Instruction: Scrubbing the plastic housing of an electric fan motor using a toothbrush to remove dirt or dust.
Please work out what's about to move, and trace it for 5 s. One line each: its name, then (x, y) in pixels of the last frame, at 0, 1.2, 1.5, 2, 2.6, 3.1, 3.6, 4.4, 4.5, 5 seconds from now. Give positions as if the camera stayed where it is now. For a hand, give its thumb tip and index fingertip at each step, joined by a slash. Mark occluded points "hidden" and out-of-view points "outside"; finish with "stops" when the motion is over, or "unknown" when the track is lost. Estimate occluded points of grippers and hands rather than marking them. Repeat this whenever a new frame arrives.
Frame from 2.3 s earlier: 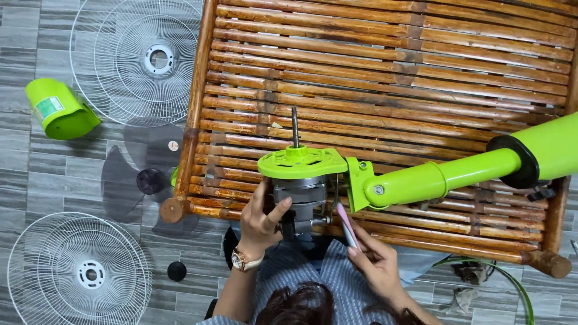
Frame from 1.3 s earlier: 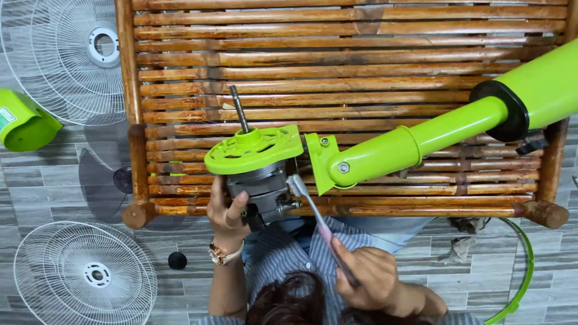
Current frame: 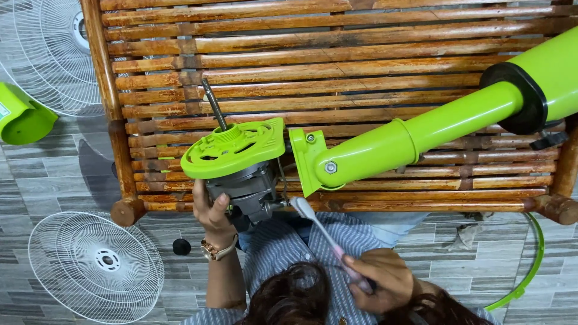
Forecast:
pink and grey toothbrush: (334, 246) (364, 243) (443, 233) (438, 197) (262, 230) (240, 210) (256, 210) (257, 205) (265, 203) (252, 207)
green stand fan body with exposed motor: (404, 142) (414, 143) (408, 143) (388, 149) (399, 143) (392, 145) (382, 147) (378, 151) stops
left hand: (246, 189)/(227, 192) (243, 185)/(236, 192) (253, 192)/(233, 194) (239, 201)/(238, 197) (256, 181)/(253, 187) (258, 184)/(253, 190) (258, 185)/(253, 187) (262, 186)/(255, 189) stops
right hand: (349, 284)/(346, 261) (399, 283)/(394, 260) (509, 298)/(497, 258) (458, 231)/(453, 220) (271, 288)/(272, 267) (248, 229)/(248, 226) (271, 228)/(263, 218) (269, 218)/(272, 209) (274, 218)/(276, 207) (259, 221)/(263, 217)

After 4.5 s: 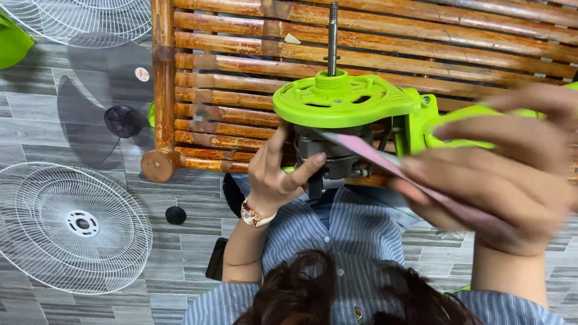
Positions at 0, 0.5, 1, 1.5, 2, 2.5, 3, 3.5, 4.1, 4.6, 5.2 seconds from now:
pink and grey toothbrush: (384, 162) (372, 166) (402, 180) (391, 167) (398, 169) (384, 157) (368, 195) (379, 180) (392, 162) (483, 188) outside
green stand fan body with exposed motor: (506, 116) (515, 111) (521, 114) (519, 113) (508, 114) (520, 116) (517, 114) (513, 112) (510, 111) (514, 113) (524, 123)
left hand: (315, 152)/(325, 152) (315, 151)/(325, 154) (314, 150)/(324, 151) (314, 152)/(321, 151) (309, 152)/(319, 152) (311, 151)/(316, 150) (307, 148)/(317, 150) (308, 151)/(315, 148) (313, 150)/(312, 149) (290, 158)/(312, 151) (259, 185)/(248, 186)
right hand: (395, 182)/(407, 167) (382, 184)/(391, 179) (421, 197)/(427, 194) (394, 184)/(404, 185) (405, 184)/(415, 176) (387, 175)/(396, 163) (376, 226)/(385, 218) (401, 203)/(414, 202) (421, 186)/(426, 179) (524, 223)/(542, 208) outside

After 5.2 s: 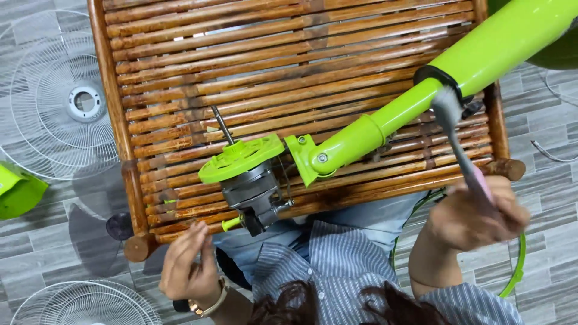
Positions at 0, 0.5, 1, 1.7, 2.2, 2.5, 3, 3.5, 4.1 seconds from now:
pink and grey toothbrush: (470, 167) (431, 169) (431, 175) (449, 181) (442, 182) (440, 183) (446, 188) (444, 192) (439, 190)
crumpled grey rag: (383, 145) (383, 145) (383, 145) (375, 144) (361, 215) (254, 223) (165, 169) (171, 173) (171, 173)
left hand: (212, 232)/(201, 233) (233, 237)/(223, 238) (241, 231)/(237, 222) (369, 180)/(377, 154) (366, 221)/(363, 222) (251, 238)/(248, 237) (211, 202)/(200, 194) (280, 243)/(234, 229) (282, 242)/(221, 201)
right hand: (486, 220)/(491, 199) (461, 201)/(463, 191) (475, 204)/(473, 193) (488, 204)/(483, 197) (479, 199)/(477, 193) (479, 201)/(476, 194) (494, 212)/(484, 203) (496, 201)/(484, 196) (492, 177)/(477, 185)

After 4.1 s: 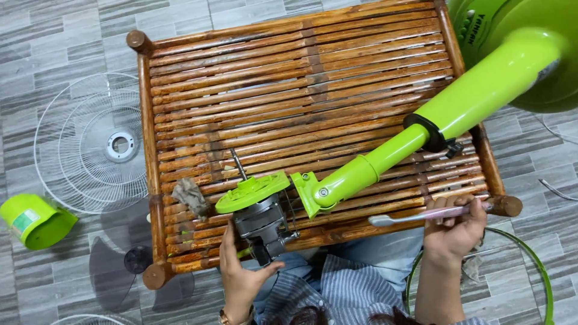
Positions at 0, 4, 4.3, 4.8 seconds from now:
pink and grey toothbrush: (432, 214) (513, 217) (356, 229) (318, 220)
green stand fan body with exposed motor: (366, 170) (344, 181) (344, 180) (337, 183)
left hand: (285, 267)/(231, 226) (243, 239)/(210, 201) (243, 239)/(209, 200) (239, 248)/(201, 202)
right hand: (478, 200)/(464, 208) (532, 223)/(499, 199) (392, 250)/(383, 228) (350, 230)/(345, 224)

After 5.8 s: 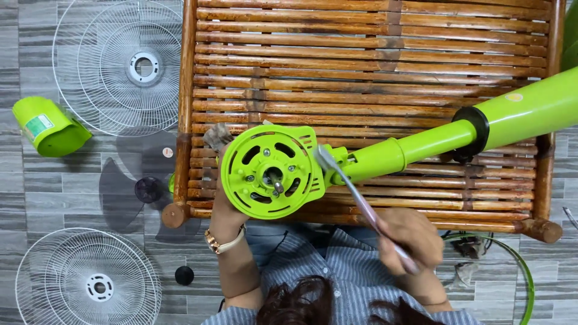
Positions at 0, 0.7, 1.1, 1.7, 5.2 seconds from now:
pink and grey toothbrush: (366, 208) (340, 197) (337, 193) (362, 230) (340, 245)
right hand: (379, 233)/(379, 225) (350, 228)/(352, 218) (348, 223)/(352, 214) (364, 261)/(369, 252) (348, 267)/(344, 254)

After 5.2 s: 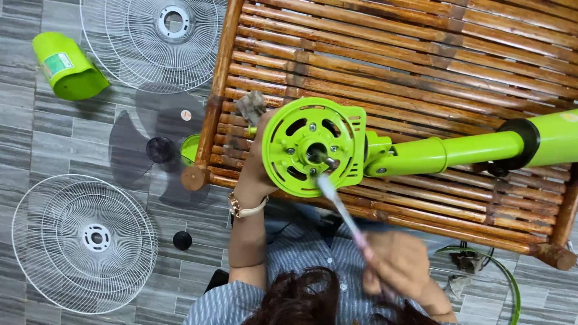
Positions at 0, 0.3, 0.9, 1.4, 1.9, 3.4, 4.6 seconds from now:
pink and grey toothbrush: (359, 238) (321, 213) (328, 240) (316, 215) (337, 228) (314, 199) (307, 204)
left hand: (311, 167)/(293, 109) (304, 154)/(292, 113) (309, 161)/(302, 122) (308, 160)/(296, 113) (315, 165)/(299, 110) (309, 158)/(297, 113) (306, 158)/(290, 115)
right hand: (363, 262)/(361, 248) (326, 230)/(326, 220) (337, 265)/(333, 246) (322, 251)/(322, 232) (337, 254)/(338, 239) (317, 229)/(317, 219) (311, 228)/(315, 220)

